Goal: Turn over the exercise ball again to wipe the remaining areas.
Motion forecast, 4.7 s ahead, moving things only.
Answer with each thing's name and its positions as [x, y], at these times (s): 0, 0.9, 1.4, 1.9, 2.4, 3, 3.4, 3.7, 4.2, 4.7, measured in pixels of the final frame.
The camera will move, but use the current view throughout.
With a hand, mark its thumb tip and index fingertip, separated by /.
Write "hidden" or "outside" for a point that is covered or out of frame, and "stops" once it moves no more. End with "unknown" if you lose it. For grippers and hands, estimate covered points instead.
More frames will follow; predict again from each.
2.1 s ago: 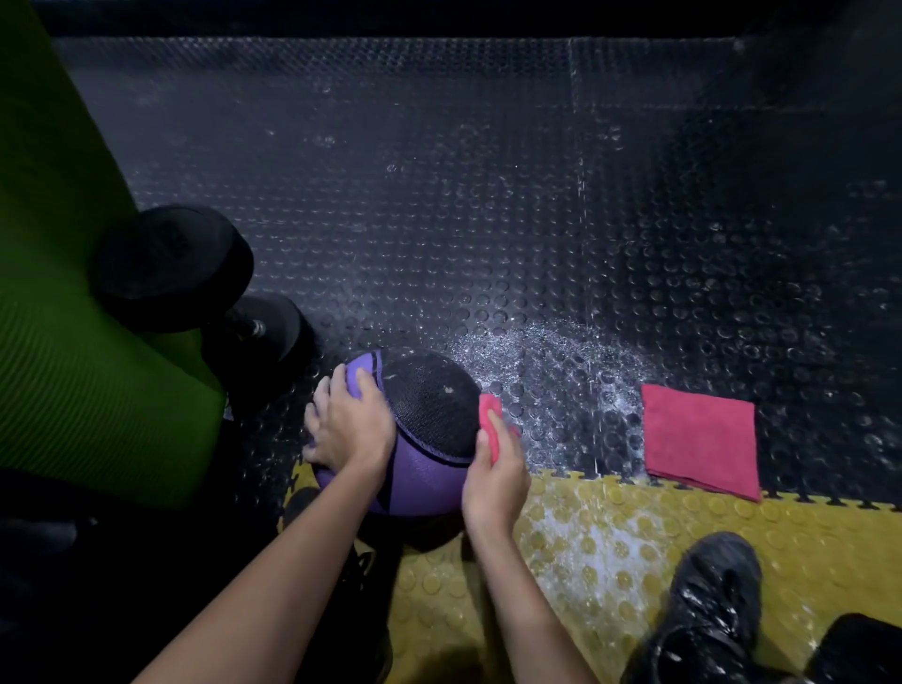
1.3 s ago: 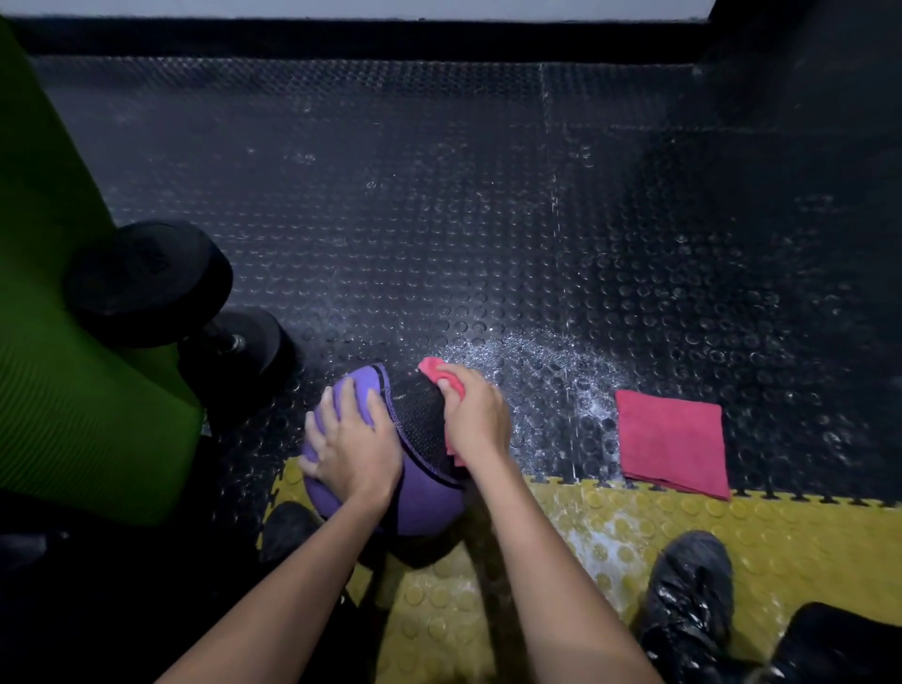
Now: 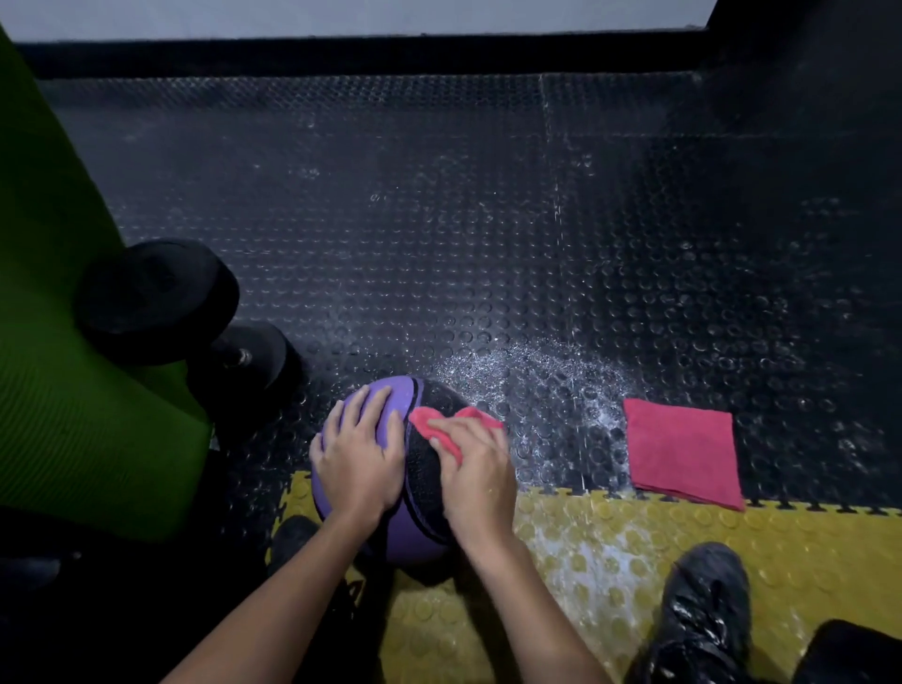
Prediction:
purple and black exercise ball: [397, 468] [402, 473] [397, 475] [369, 502] [377, 506] stops
pink cleaning cloth: [445, 429] [461, 423] [471, 446] [466, 481] [453, 464] [461, 484] [465, 490] [431, 434] [423, 431] [413, 435]
left hand: [396, 415]/[384, 387] [397, 424]/[394, 395] [376, 425]/[376, 400] [324, 428]/[307, 420] [340, 431]/[319, 416] [349, 428]/[329, 413] [342, 432]/[333, 412] stops
right hand: [437, 437]/[428, 418] [459, 422]/[450, 410] [470, 444]/[462, 430] [472, 452]/[466, 430] [449, 460]/[433, 441] [464, 459]/[454, 441] [473, 460]/[459, 445] [386, 447]/[369, 429] [395, 440]/[383, 424] [393, 441]/[378, 424]

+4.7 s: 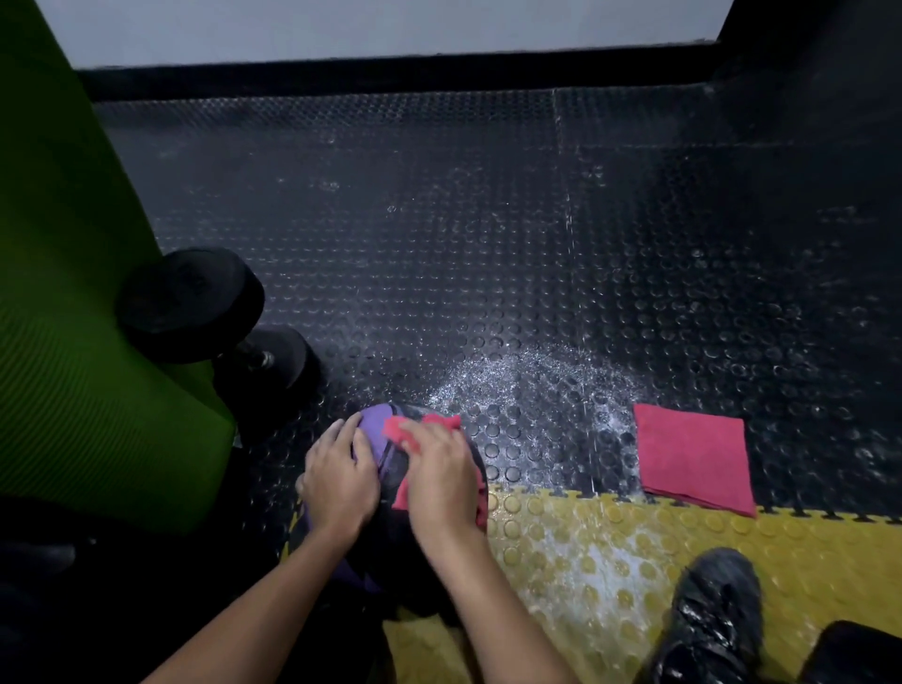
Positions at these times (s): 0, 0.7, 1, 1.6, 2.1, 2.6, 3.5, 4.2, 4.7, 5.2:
purple and black exercise ball: [393, 499] [401, 497] [399, 496] [397, 497] [400, 494] [413, 494] [401, 494] [402, 470] [412, 465] [414, 469]
pink cleaning cloth: [426, 430] [486, 484] [446, 462] [485, 480] [443, 459] [476, 450] [491, 459] [431, 438] [449, 428] [452, 430]
left hand: [358, 430]/[357, 411] [367, 430]/[368, 408] [360, 427]/[361, 405] [359, 424]/[361, 404] [362, 424]/[361, 404] [384, 426]/[378, 405] [366, 423]/[363, 405] [382, 384]/[381, 376] [408, 377]/[403, 369] [397, 385]/[400, 376]
right hand: [407, 435]/[393, 419] [493, 459]/[487, 443] [443, 457]/[429, 437] [495, 431]/[489, 429] [416, 446]/[461, 401] [452, 439]/[476, 425] [473, 460]/[496, 444] [414, 452]/[418, 433] [428, 431]/[436, 430] [439, 442]/[445, 436]

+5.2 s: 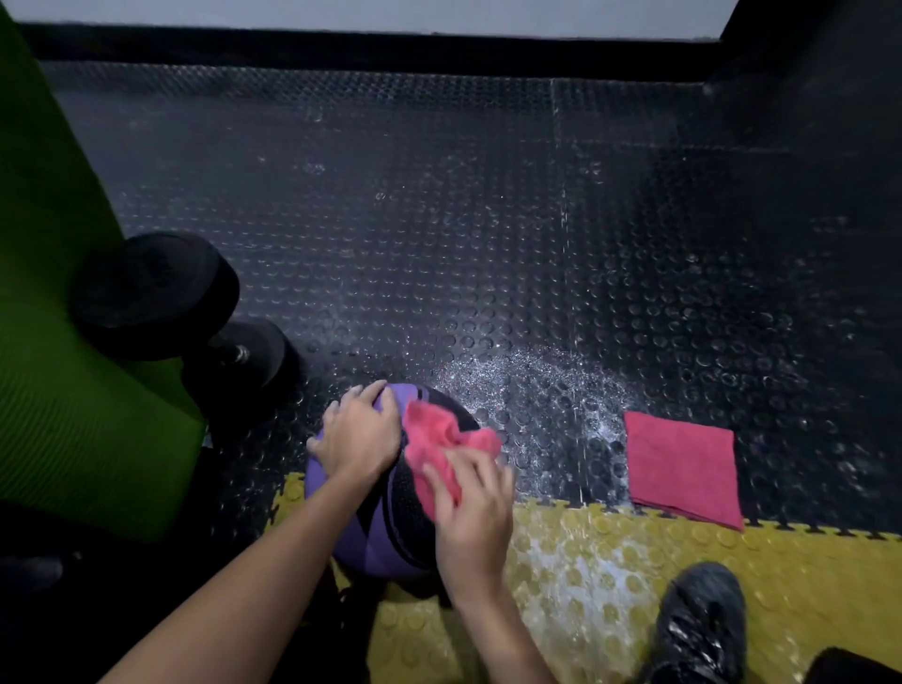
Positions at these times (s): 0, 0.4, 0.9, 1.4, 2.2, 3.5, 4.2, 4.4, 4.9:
purple and black exercise ball: [397, 481] [384, 487] [372, 520] [376, 532] [388, 529] [397, 521] [396, 536] [396, 537] [399, 543]
pink cleaning cloth: [441, 444] [432, 449] [452, 456] [440, 454] [429, 462] [433, 476] [497, 528] [473, 472] [453, 463]
left hand: [381, 390]/[385, 379] [344, 406]/[343, 391] [328, 435]/[305, 431] [353, 458]/[336, 432] [378, 449]/[370, 425] [384, 430]/[388, 409] [388, 460]/[395, 434] [397, 464]/[402, 437] [402, 473]/[408, 443]
right hand: [427, 459]/[432, 450] [417, 465]/[418, 444] [447, 465]/[442, 448] [432, 463]/[424, 456] [414, 483]/[420, 468] [406, 495]/[418, 496] [502, 490]/[490, 489] [472, 469]/[467, 469] [449, 463]/[451, 453]

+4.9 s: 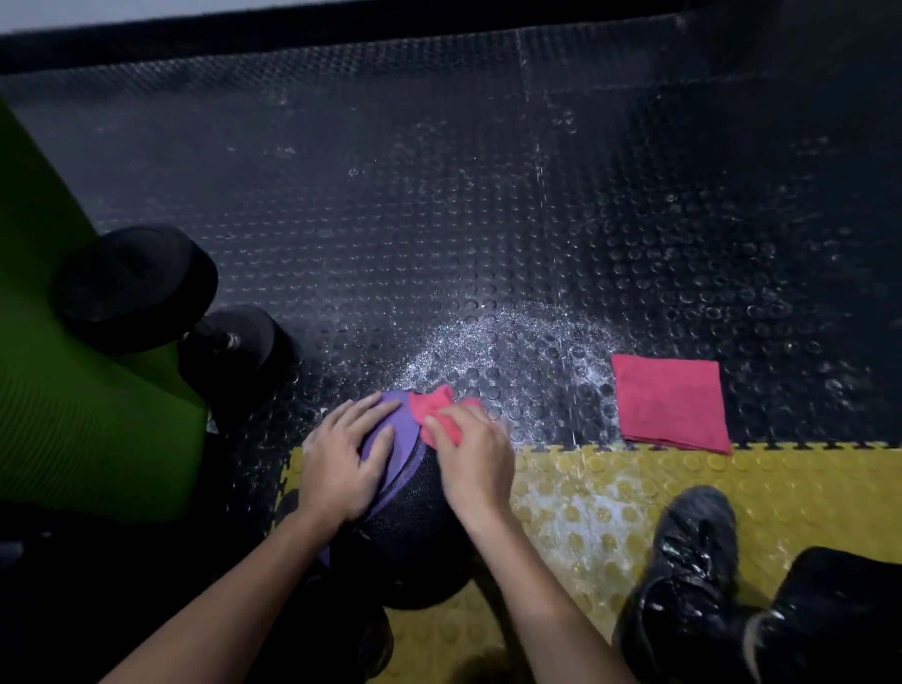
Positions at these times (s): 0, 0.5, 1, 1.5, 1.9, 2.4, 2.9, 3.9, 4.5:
purple and black exercise ball: [393, 491] [394, 491] [393, 486] [393, 481] [395, 470] [394, 466] [391, 464] [391, 465] [428, 469]
pink cleaning cloth: [438, 413] [428, 414] [411, 415] [413, 411] [414, 406] [411, 408] [412, 406] [420, 410] [555, 455]
left hand: [388, 425]/[395, 401] [390, 426]/[397, 401] [387, 423]/[391, 399] [379, 407]/[389, 382] [379, 389]/[392, 375] [379, 384]/[388, 369] [368, 380]/[381, 366] [366, 379]/[376, 365] [477, 419]/[481, 389]
right hand: [433, 413]/[436, 405] [414, 422]/[423, 416] [400, 425]/[407, 424] [402, 425]/[408, 426] [399, 419]/[405, 417] [387, 429]/[395, 429] [392, 426]/[401, 425] [390, 429]/[396, 427] [566, 417]/[558, 427]

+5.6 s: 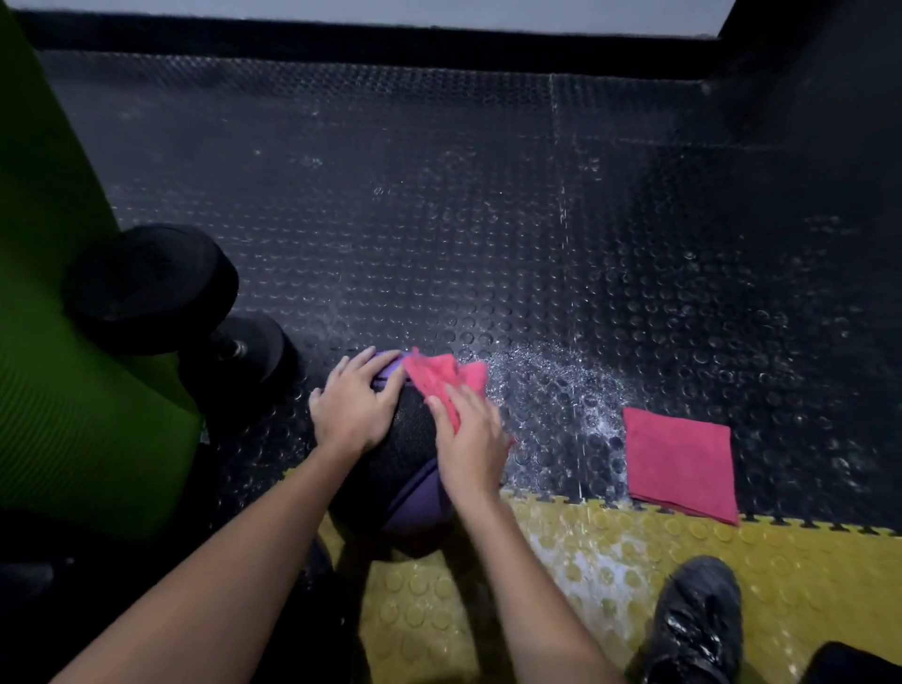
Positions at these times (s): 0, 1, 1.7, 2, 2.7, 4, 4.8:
purple and black exercise ball: [402, 446] [394, 446] [383, 451] [391, 452] [384, 457] [448, 438] [444, 433]
pink cleaning cloth: [447, 381] [483, 407] [416, 403] [470, 397] [399, 396] [505, 380] [539, 420]
left hand: [402, 364]/[397, 348] [396, 373]/[392, 352] [370, 389]/[367, 365] [390, 382]/[384, 360] [363, 404]/[359, 373] [424, 374]/[421, 353] [421, 371]/[417, 352]
right hand: [432, 394]/[440, 387] [480, 385]/[478, 386] [403, 425]/[403, 408] [468, 394]/[472, 388] [392, 408]/[394, 395] [501, 390]/[505, 377] [547, 385]/[544, 389]

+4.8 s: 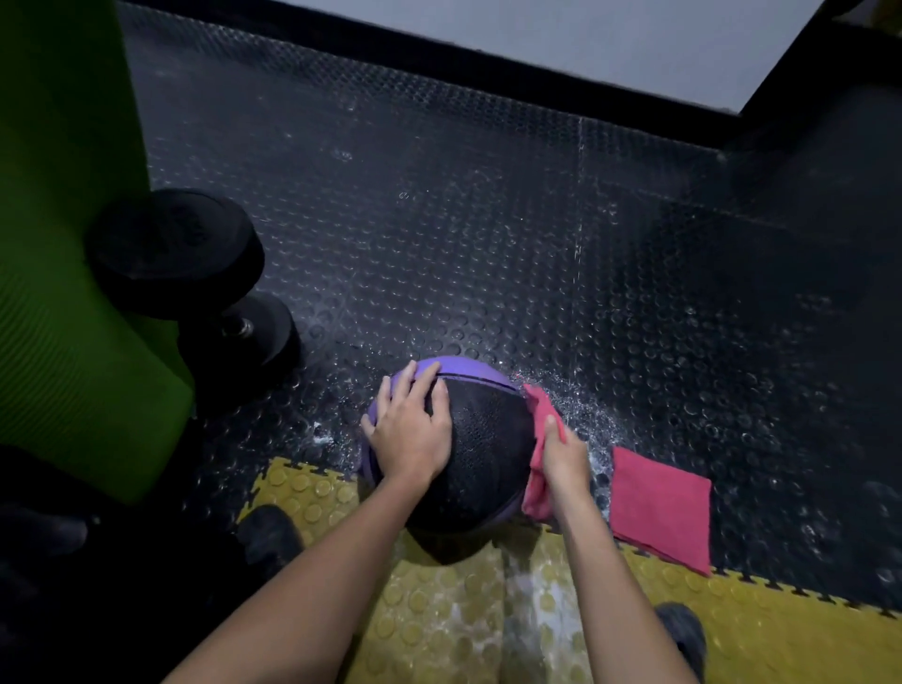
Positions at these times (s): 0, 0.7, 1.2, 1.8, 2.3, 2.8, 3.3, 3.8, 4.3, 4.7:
purple and black exercise ball: [450, 444] [448, 432] [452, 440] [463, 448] [486, 441] [510, 446] [501, 446] [505, 442] [503, 455] [488, 467]
pink cleaning cloth: [541, 446] [477, 397] [479, 394] [538, 397] [572, 420] [580, 397] [580, 401] [557, 415] [598, 459] [586, 456]
left hand: [437, 380]/[433, 360] [431, 375]/[428, 348] [436, 383]/[429, 358] [463, 394]/[451, 368] [486, 368]/[490, 357] [529, 385]/[527, 365] [504, 385]/[503, 362] [491, 383]/[485, 362] [508, 354]/[492, 338] [470, 387]/[461, 373]
right hand: [555, 413]/[549, 416] [455, 408]/[462, 385] [484, 408]/[478, 394] [533, 402]/[532, 400] [572, 409]/[569, 404] [578, 404]/[579, 396] [583, 401]/[581, 401] [552, 430]/[554, 413] [604, 450]/[601, 443] [590, 453]/[589, 445]

